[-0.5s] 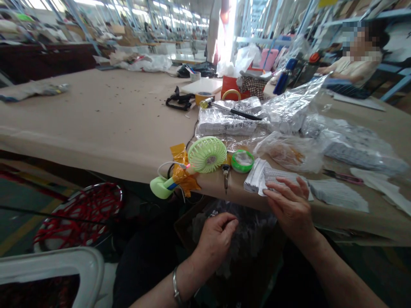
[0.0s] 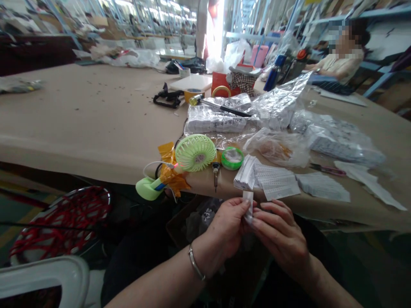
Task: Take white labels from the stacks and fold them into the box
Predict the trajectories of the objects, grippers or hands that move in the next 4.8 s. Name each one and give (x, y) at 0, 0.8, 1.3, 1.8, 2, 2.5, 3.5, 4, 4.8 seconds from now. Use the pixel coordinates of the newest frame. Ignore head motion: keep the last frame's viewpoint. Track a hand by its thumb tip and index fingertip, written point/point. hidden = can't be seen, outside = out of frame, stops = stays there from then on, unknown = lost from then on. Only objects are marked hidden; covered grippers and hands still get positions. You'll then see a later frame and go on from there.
white label bundle: (248, 208) (251, 231) (257, 233) (252, 236) (252, 236) (250, 238) (243, 236) (247, 246) (242, 252)
left hand: (253, 200)/(257, 204) (254, 215)/(259, 219) (264, 220)/(267, 224) (264, 223)/(262, 226) (260, 219)/(259, 221) (254, 222)/(255, 223) (249, 216)/(249, 224) (250, 226)/(258, 234) (249, 232)/(256, 244)
right hand: (261, 227)/(254, 224) (288, 199)/(285, 195) (267, 229)/(261, 232) (260, 236)/(253, 240) (268, 237)/(259, 230) (325, 208)/(322, 200) (249, 246)/(241, 247) (254, 241)/(244, 215) (245, 235)/(238, 219)

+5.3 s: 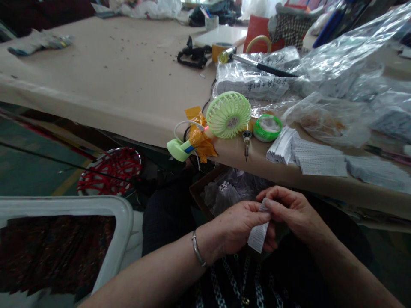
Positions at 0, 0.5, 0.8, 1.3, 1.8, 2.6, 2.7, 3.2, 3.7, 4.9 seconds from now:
white label bundle: (260, 228) (256, 222) (254, 221) (248, 212) (241, 188) (244, 176) (244, 176) (243, 177) hidden hidden
white label bundle: hidden hidden hidden hidden hidden hidden hidden hidden (284, 160) (276, 195)
left hand: (279, 214)/(275, 224) (275, 208)/(272, 221) (273, 206)/(271, 219) (260, 199)/(260, 214) (250, 183)/(251, 199) (242, 165)/(246, 171) (242, 164)/(246, 170) (243, 164)/(247, 171) (240, 180)/(244, 180) (287, 182)/(286, 188)
right hand: (265, 201)/(263, 205) (263, 207)/(256, 193) (261, 206)/(254, 193) (254, 189)/(254, 194) (245, 178)/(246, 182) (248, 164)/(248, 169) (247, 164)/(247, 169) (247, 169)/(247, 168) (285, 168)/(284, 156) (322, 177)/(317, 171)

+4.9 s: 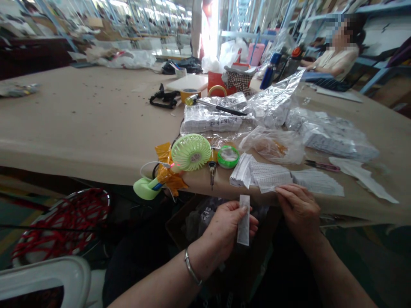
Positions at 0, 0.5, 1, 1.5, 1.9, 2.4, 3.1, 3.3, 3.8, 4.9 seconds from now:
white label bundle: (243, 220) (249, 227) (245, 227) (247, 230) (251, 230) (239, 228) (236, 252) (234, 257) (236, 274) (224, 265)
left hand: (250, 206)/(251, 211) (255, 215)/(254, 221) (250, 214)/(254, 218) (250, 216)/(253, 219) (257, 220)/(260, 223) (247, 215)/(246, 220) (245, 240)/(251, 246) (243, 244)/(246, 258) (250, 257)/(255, 269) (236, 248)/(239, 261)
right hand: (279, 195)/(274, 190) (254, 229)/(247, 234) (295, 203)/(311, 184) (322, 202)/(316, 194) (263, 232)/(255, 234) (245, 241)/(234, 241) (241, 227)/(244, 230) (237, 244)/(231, 225) (239, 265)/(235, 255) (233, 242)/(228, 220)

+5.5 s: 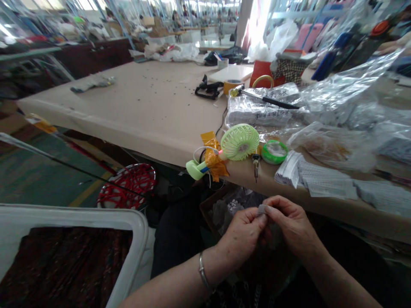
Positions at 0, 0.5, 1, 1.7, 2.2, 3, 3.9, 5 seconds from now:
white label bundle: (261, 213) (255, 195) (255, 194) hidden hidden hidden hidden hidden
white label bundle: hidden hidden hidden hidden hidden (295, 177) (302, 196) (289, 225)
left hand: (270, 214)/(272, 231) (253, 188)/(257, 193) (253, 184)/(257, 190) (248, 192)/(253, 199) (245, 207)/(250, 209) (273, 219)/(277, 226) (309, 190)/(312, 196) (301, 215)/(302, 219)
right hand: (264, 207)/(264, 211) (258, 188)/(258, 192) (258, 185)/(258, 188) (270, 193)/(268, 195) (297, 159)/(295, 149) (303, 191)/(299, 189) (311, 211)/(303, 208) (341, 204)/(336, 197)

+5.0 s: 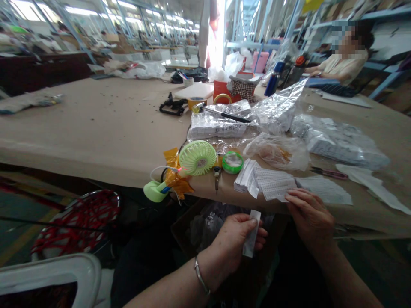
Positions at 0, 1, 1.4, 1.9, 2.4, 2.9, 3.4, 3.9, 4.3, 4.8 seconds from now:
white label bundle: (252, 234) (247, 239) (250, 242) (246, 240) (243, 242) (244, 253) (242, 257) (241, 260) (248, 282) (230, 262)
left hand: (260, 221)/(263, 225) (253, 225)/(254, 227) (257, 228)/(257, 230) (254, 228)/(251, 228) (249, 224)/(252, 228) (254, 237)/(258, 246) (252, 238)/(255, 246) (254, 244)/(256, 255) (265, 267)/(267, 278) (244, 246)/(245, 261)
right hand: (290, 204)/(286, 198) (307, 211)/(319, 192) (332, 209)/(326, 202) (251, 254)/(242, 256) (254, 261)/(250, 240) (252, 235)/(245, 220) (250, 238)/(241, 224) (244, 233)/(245, 235) (257, 273)/(249, 261) (240, 251)/(232, 229)

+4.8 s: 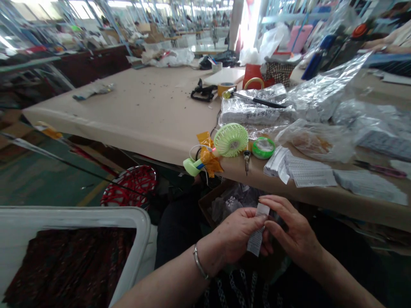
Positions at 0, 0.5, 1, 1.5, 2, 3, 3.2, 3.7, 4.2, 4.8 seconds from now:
white label bundle: (258, 230) (248, 212) (246, 193) (246, 188) (246, 188) hidden hidden hidden hidden hidden
white label bundle: hidden hidden hidden hidden hidden (282, 169) (284, 175) (274, 209) (276, 211) (289, 214)
left hand: (274, 218)/(272, 232) (259, 199)/(257, 215) (252, 194)/(256, 203) (244, 180)/(247, 186) (243, 178)/(247, 185) (248, 197)/(252, 200) (268, 193)/(272, 200) (283, 195)/(285, 200) (283, 198)/(288, 203) (295, 201)/(303, 206)
right hand: (267, 224)/(260, 205) (254, 197)/(252, 198) (249, 189)/(251, 192) (248, 180)/(250, 185) (248, 178)/(249, 181) (288, 183)/(282, 177) (292, 191)/(286, 186) (306, 193)/(306, 178) (319, 190)/(312, 185) (300, 213)/(291, 215)

